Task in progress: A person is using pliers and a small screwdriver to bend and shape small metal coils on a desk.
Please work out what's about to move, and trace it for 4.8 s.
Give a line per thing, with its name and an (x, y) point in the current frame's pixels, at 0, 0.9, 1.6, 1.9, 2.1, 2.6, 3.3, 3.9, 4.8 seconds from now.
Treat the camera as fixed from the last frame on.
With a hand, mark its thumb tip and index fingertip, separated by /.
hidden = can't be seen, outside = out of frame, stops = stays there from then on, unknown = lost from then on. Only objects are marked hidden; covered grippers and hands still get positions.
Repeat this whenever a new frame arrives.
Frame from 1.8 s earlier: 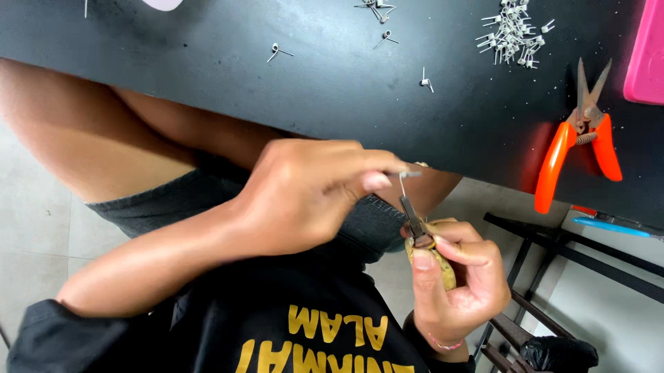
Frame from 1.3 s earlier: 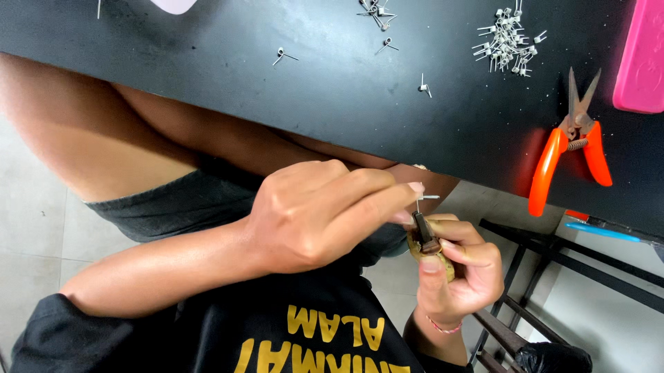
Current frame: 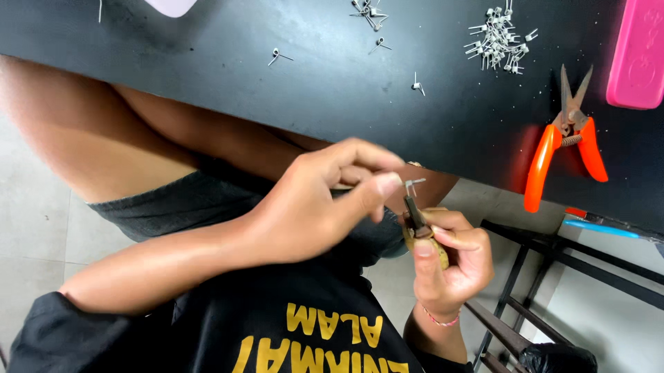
pliers with yellowish wrapped handles: (422, 232) (423, 231) (422, 236) (423, 246) (421, 245) (423, 255) (436, 269) (417, 280) (426, 255)
small red and black screwdriver: (371, 186) (375, 184) (361, 187) (362, 187) (357, 186) (373, 193) (362, 243) (390, 256) hidden
small metal wire coil: (409, 184) (412, 184) (408, 186) (411, 193) (407, 193) (410, 200) (408, 265) (383, 252) (399, 223)
left hand: (392, 183)/(400, 170) (397, 195)/(400, 171) (398, 186)/(405, 159) (406, 191)/(403, 189) (401, 189)/(398, 192) (380, 186)/(404, 190) (398, 267)/(401, 252) (382, 241)/(379, 247) (378, 240)/(398, 198)
right hand: (423, 244)/(441, 240) (423, 242)/(441, 241) (420, 247)/(439, 246) (424, 257)/(442, 256) (420, 254)/(440, 253) (431, 267)/(443, 260) (446, 282)/(454, 267) (423, 296)/(434, 284) (432, 266)/(445, 256)

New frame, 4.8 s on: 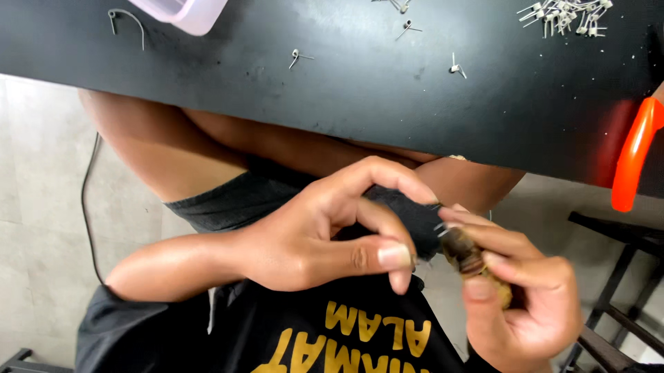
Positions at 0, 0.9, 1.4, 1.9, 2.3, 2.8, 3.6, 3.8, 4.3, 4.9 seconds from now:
pliers with yellowish wrapped handles: (472, 265) (441, 268) (446, 266) (450, 265) (448, 267) (458, 286) outside outside outside (487, 345)
small red and black screwdriver: hidden (356, 203) (371, 204) (362, 211) (368, 217) (356, 235) (370, 288) (367, 267) (377, 261) (398, 251)
small metal wire coil: (440, 228) (420, 224) (430, 224) (440, 224) hidden hidden hidden hidden hidden (426, 321)
left hand: (402, 253)/(432, 203) (404, 219)/(402, 228) (413, 212)/(406, 217) (414, 217)/(405, 219) (418, 221)/(412, 227) (393, 252)/(398, 239) (401, 371)/(401, 325) (356, 364)/(411, 310) (404, 331)/(424, 318) (416, 315)/(446, 312)
right hand: (478, 279)/(497, 268) (451, 284)/(476, 274) (455, 286)/(484, 275) (456, 290)/(488, 281) (458, 291)/(486, 279) (472, 307)/(492, 289) (428, 358)/outside (429, 333)/outside (450, 361)/outside (439, 313)/(487, 311)

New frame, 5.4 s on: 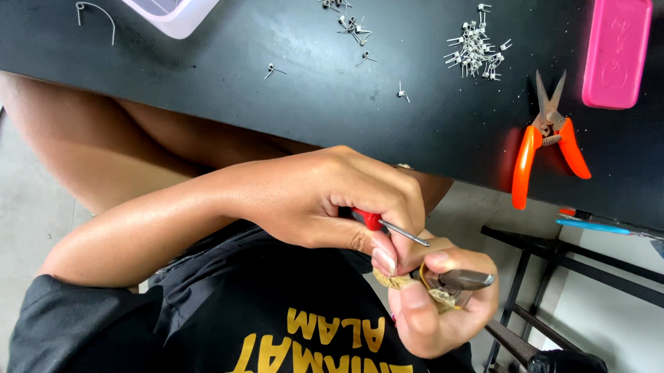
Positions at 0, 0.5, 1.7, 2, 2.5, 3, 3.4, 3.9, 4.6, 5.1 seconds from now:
pliers with yellowish wrapped handles: (436, 284) (431, 283) (398, 219) (401, 226) stops
small red and black screwdriver: (370, 219) (364, 217) (339, 227) (361, 219) (394, 158) (453, 111) (449, 108) (455, 110) (405, 117) (362, 140)
orange-handled snips: (549, 127) (549, 127) (549, 127) (549, 127) (596, 133) (496, 162) (472, 166) (474, 171) (547, 123) (547, 119)
small metal wire coil: hidden hidden (389, 267) (408, 262) (455, 188) (521, 113) (514, 111) (519, 116) (449, 116) (409, 116)
left hand: (390, 263)/(404, 265) (379, 253)/(387, 264) (385, 264)/(390, 253) (407, 255)/(409, 246) (451, 180)/(449, 177) (510, 106)/(511, 114) (502, 102)/(504, 112) (507, 104)/(506, 117) (375, 116)/(386, 128) (395, 133)/(417, 102)
right hand: (415, 285)/(435, 264) (392, 281)/(425, 266) (391, 221)/(398, 202) (479, 202)/(480, 198) (584, 157)/(625, 120) (503, 204)/(540, 148) (476, 207)/(500, 154) (479, 210)/(503, 160) (521, 128)/(580, 92) (485, 139)/(475, 122)

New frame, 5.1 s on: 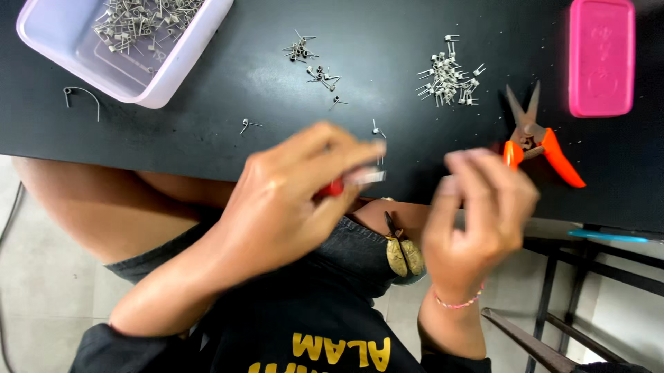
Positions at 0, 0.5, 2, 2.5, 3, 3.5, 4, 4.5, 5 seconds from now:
pliers with yellowish wrapped handles: (399, 247) (399, 247) (399, 247) (399, 247) (399, 247) (399, 247) (393, 249) (410, 268) (416, 260)
small red and black screwdriver: (334, 188) (335, 264) (310, 216) (325, 243) (346, 265) (336, 266) (385, 229) (393, 231) (387, 213)
small metal wire coil: (376, 131) (376, 131) hidden hidden (402, 266) (397, 264) (383, 230) (390, 231) (387, 213)
left hand: (366, 177)/(383, 147) (359, 274)/(375, 264) (348, 216)/(355, 186) (371, 254)/(374, 239) (361, 275)/(368, 269) (361, 268)/(374, 259) (374, 223)/(375, 239) (384, 223)/(389, 243) (377, 214)/(381, 218)
right hand: (462, 172)/(451, 155) (403, 181)/(391, 171) (377, 205)/(374, 214) (378, 242)/(371, 235) (410, 271)/(401, 260) (407, 260)/(398, 255) (381, 244)/(391, 222) (420, 270)/(417, 241) (418, 277)/(433, 268)

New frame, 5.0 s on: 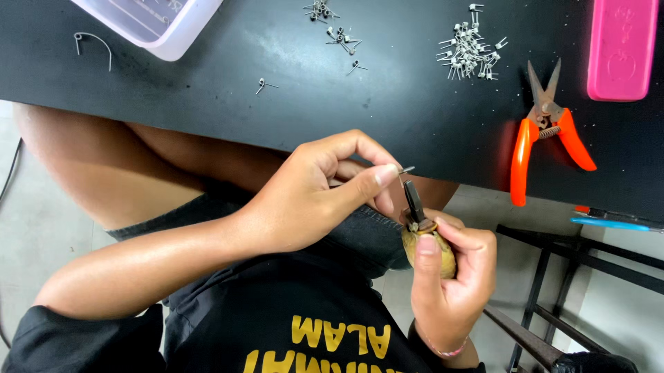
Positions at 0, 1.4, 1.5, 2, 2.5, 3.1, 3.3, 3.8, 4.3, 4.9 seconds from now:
pliers with yellowish wrapped handles: (422, 228) (414, 220) (414, 222) (417, 231) (409, 234) (404, 227) (398, 233) (407, 234) stops
small red and black screwdriver: (400, 172) (399, 165) (399, 166) (338, 179) (388, 181) (386, 178) (389, 185) (385, 180) (386, 180) (395, 166)
small metal wire coil: (400, 173) (398, 169) (399, 170) (387, 166) (394, 183) (390, 180) (394, 187) (391, 182) (396, 180) (397, 169)
left hand: (391, 171)/(394, 179) (387, 171)/(393, 174) (387, 169)/(392, 175) (374, 169)/(376, 134) (377, 191)/(389, 187) (372, 186)/(389, 184) (375, 190)/(381, 197) (371, 184)/(383, 190) (373, 181)/(395, 182) (388, 169)/(388, 156)
right hand: (425, 242)/(439, 235) (413, 233)/(428, 230) (413, 234)/(430, 231) (418, 244)/(433, 239) (419, 244)/(433, 237) (405, 239)/(425, 236) (427, 238)/(429, 231) (417, 246)/(427, 238) (410, 244)/(438, 239) (407, 246)/(429, 247)

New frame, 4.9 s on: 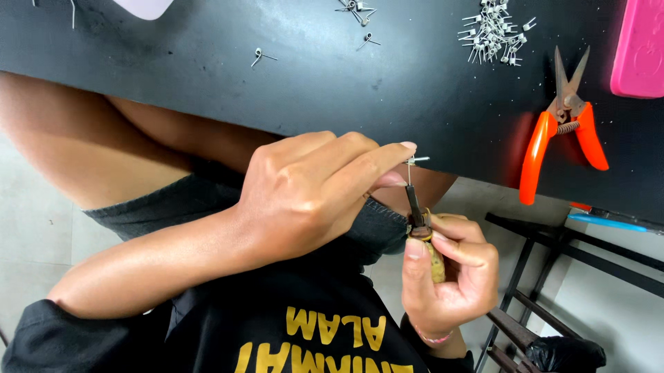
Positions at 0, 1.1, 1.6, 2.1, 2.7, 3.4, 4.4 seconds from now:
small red and black screwdriver: (413, 161) (371, 203) (370, 191) (371, 189) (382, 193) (414, 183) (348, 185)
small metal wire coil: (411, 162) (407, 191) (415, 191) (417, 187) (413, 180) stops
left hand: (404, 163)/(406, 149) (383, 182)/(409, 201) (407, 196)/(413, 174) (400, 205)/(397, 162) (395, 167)/(423, 188) (393, 185)/(423, 175) (394, 175)/(417, 159)
right hand: (415, 245)/(437, 246) (421, 253)/(446, 248) (424, 253)/(450, 251) (430, 247)/(450, 244) stops

